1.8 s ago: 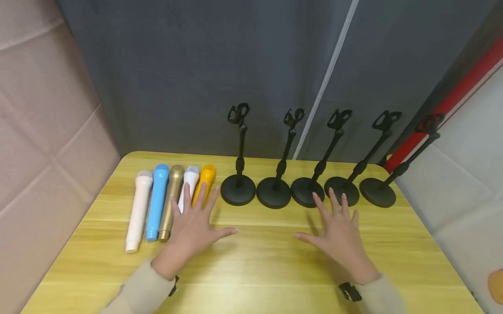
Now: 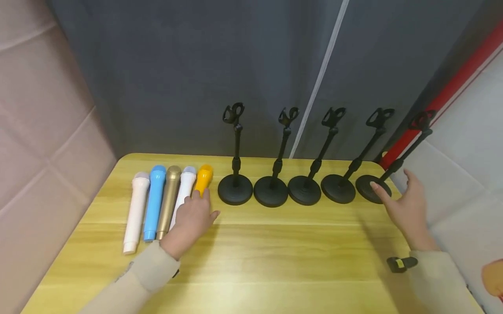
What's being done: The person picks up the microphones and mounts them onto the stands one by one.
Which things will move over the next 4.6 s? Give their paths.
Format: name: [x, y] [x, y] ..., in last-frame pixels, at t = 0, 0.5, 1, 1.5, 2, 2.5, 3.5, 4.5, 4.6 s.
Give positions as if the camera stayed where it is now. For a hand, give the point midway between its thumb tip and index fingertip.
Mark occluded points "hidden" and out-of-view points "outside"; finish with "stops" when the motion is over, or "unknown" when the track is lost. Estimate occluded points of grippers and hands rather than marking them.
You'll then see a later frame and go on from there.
yellow microphone: [200, 187] [200, 187] [200, 187] [200, 197] [199, 198] [200, 198] [204, 192] [219, 184] [219, 184]
black microphone stand: [397, 164] [397, 164] [397, 164] [397, 164] [398, 164] [399, 165] [401, 176] [398, 193] [397, 194]
left hand: [211, 202] [207, 200] [202, 198] [204, 197] [197, 191] [202, 201] [203, 193] [225, 189] [227, 188]
right hand: [394, 176] [410, 166] [410, 163] [406, 160] [400, 161] [400, 166] [400, 177] [395, 194] [393, 196]

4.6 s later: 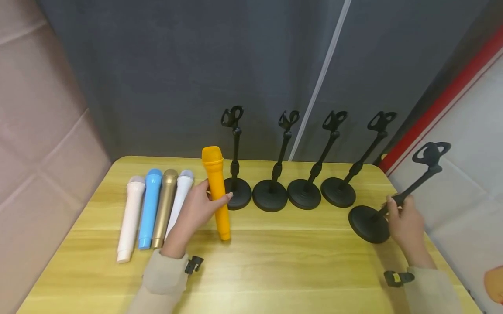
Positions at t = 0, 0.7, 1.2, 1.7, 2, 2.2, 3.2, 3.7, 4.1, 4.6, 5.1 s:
yellow microphone: [218, 190] [221, 187] [223, 189] [225, 191] [226, 186] [229, 187] [242, 177] [248, 166] [251, 151] [264, 144] [265, 137]
black microphone stand: [399, 199] [385, 208] [372, 213] [361, 216] [352, 217] [347, 217] [307, 212] [289, 211] [278, 207] [268, 205] [264, 204]
left hand: [225, 192] [228, 184] [227, 180] [226, 181] [234, 181] [238, 186] [252, 175] [259, 165] [261, 146] [278, 141] [279, 139]
right hand: [395, 201] [377, 210] [363, 216] [352, 218] [342, 220] [337, 221] [296, 219] [279, 217] [268, 213] [260, 211] [256, 209]

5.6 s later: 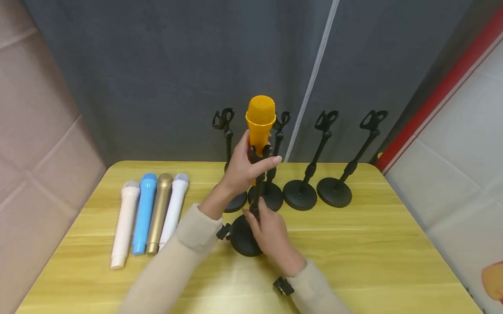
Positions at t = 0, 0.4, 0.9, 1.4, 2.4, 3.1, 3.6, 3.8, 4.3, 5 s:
left hand: [270, 146] [270, 147] [272, 148] [271, 151] [274, 151] [271, 154] [275, 156] [275, 151] [258, 159] [252, 197]
right hand: [247, 211] [246, 211] [246, 213] [246, 213] [245, 216] [245, 216] [246, 217] [244, 216] [247, 221] [245, 230]

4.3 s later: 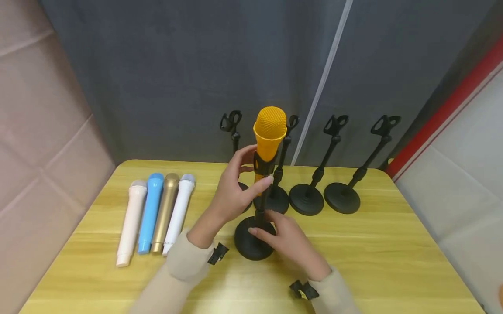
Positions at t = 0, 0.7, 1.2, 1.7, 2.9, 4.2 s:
left hand: [264, 163] [258, 201] [268, 213] stops
right hand: [251, 224] [250, 234] [250, 236] stops

